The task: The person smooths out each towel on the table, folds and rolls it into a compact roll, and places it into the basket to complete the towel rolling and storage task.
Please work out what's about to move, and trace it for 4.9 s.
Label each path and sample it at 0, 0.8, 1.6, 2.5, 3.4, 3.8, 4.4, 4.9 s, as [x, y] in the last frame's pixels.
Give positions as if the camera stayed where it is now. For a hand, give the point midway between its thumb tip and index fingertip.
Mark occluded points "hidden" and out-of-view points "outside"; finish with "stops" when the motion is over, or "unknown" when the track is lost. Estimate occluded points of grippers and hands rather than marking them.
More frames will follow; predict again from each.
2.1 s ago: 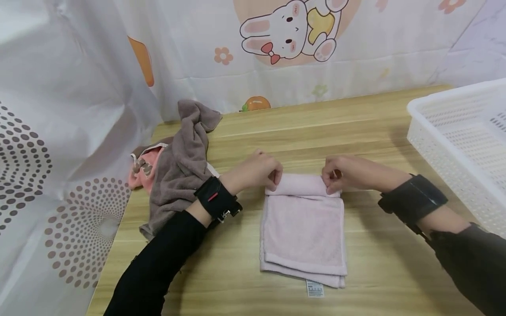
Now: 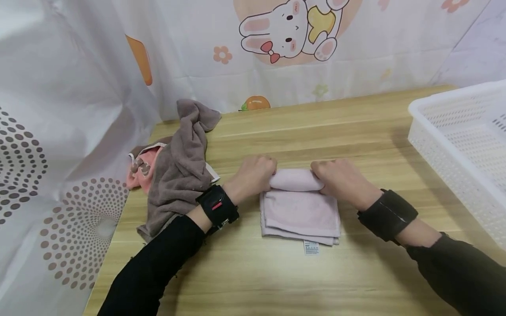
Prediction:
light pink towel: [299, 205] [301, 208] [301, 207] [303, 189] [301, 193] [301, 195] [303, 193] [323, 194]
left hand: [274, 178] [276, 185] [280, 189] [283, 185] [292, 192] [289, 196] [291, 196] [308, 199]
right hand: [327, 183] [327, 197] [325, 189] [328, 190] [314, 202] [316, 202] [326, 196] [347, 199]

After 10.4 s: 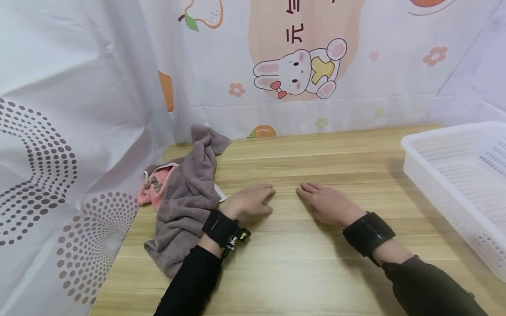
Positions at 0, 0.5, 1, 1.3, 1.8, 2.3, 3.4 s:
gray-brown towel: [187, 197] [187, 197] [176, 198] [174, 199] [198, 202] [198, 214] [260, 181]
left hand: [277, 199] [226, 173] [198, 168] [201, 157] [240, 154] [277, 158] [239, 157]
right hand: [309, 199] [273, 203] [269, 203] [268, 201] [272, 171] [278, 161] [344, 155]

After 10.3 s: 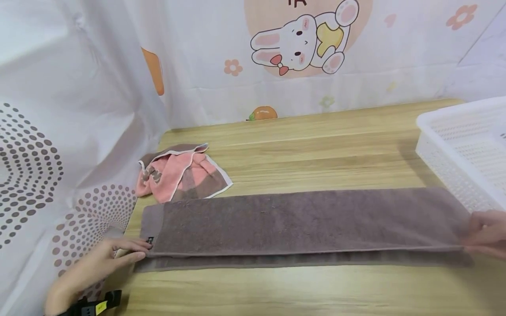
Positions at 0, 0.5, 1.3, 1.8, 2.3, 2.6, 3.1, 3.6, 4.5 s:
gray-brown towel: hidden [305, 231] [303, 231] [303, 232] [308, 231] [323, 234] [349, 231] [363, 228] [321, 229]

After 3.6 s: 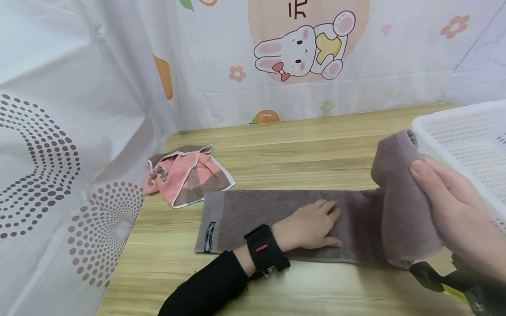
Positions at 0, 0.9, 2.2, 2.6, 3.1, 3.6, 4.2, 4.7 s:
gray-brown towel: [356, 226] [313, 222] [280, 216] [275, 217] [264, 222] [267, 223] [272, 223] [277, 232]
left hand: [344, 229] [232, 223] [217, 218] [206, 213] [217, 247] [200, 256] [243, 234] [253, 245]
right hand: [415, 169] [329, 166] [212, 208] [207, 222] [279, 207] [311, 205] [315, 227] [314, 207]

